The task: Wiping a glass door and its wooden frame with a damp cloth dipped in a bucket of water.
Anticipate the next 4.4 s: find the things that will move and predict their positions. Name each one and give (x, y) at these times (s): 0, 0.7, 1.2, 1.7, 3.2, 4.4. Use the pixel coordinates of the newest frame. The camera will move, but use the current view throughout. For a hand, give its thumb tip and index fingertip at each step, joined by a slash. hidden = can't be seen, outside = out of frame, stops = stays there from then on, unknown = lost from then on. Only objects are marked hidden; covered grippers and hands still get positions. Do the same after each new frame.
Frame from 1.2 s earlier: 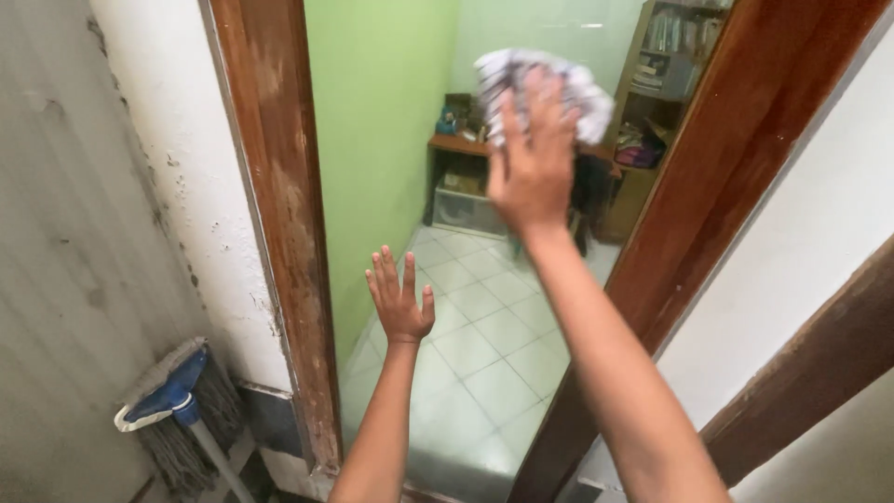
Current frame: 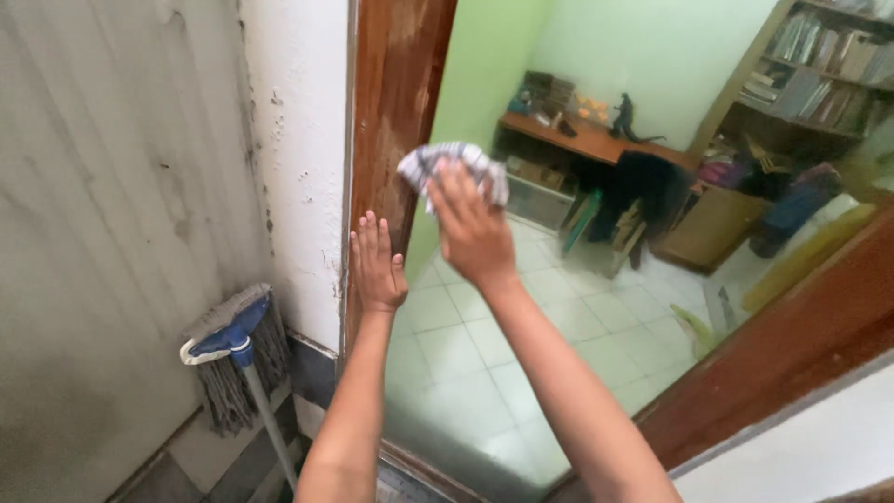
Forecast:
white checkered cloth: (453, 173) (629, 118) (424, 259) (508, 434) (494, 486) (427, 451)
left hand: (397, 252)/(380, 219) (400, 283)/(381, 249) (373, 385)/(353, 355) (362, 465)/(342, 434) outside/(387, 484) outside
right hand: (448, 213)/(435, 178) (583, 164)/(585, 105) (418, 285)/(403, 258) (515, 454)/(493, 428) outside/(484, 483) (430, 467)/(417, 451)

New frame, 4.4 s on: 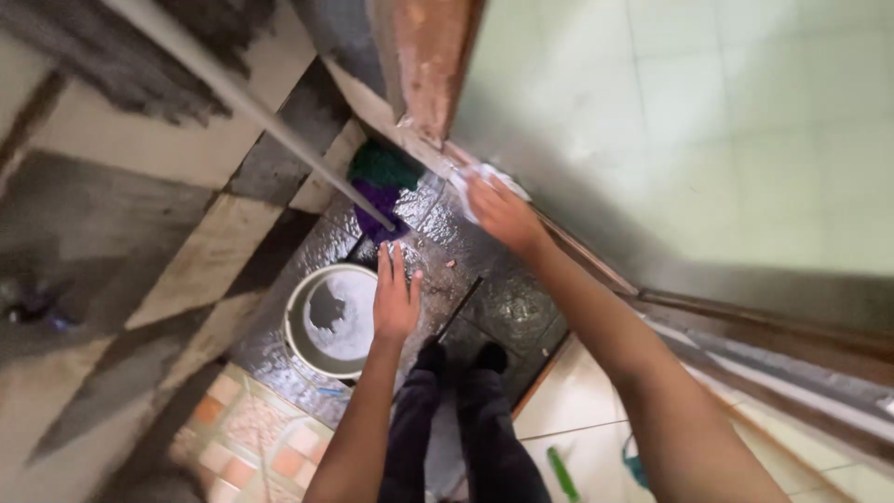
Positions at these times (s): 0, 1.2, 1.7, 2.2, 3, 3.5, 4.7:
white checkered cloth: (486, 189) (518, 181) (510, 186) (674, 353) (683, 410) hidden hidden
left hand: (419, 270)/(393, 240) (421, 289)/(393, 269) (438, 293)/(412, 267) (454, 332)/(433, 297) (404, 396)/(361, 339) (80, 472)/outside outside
right hand: (487, 210)/(471, 185) (517, 205)/(510, 197) (514, 222)/(507, 207) (649, 359)/(644, 350) (644, 430)/(660, 405) outside/(445, 326) (300, 494)/(381, 95)

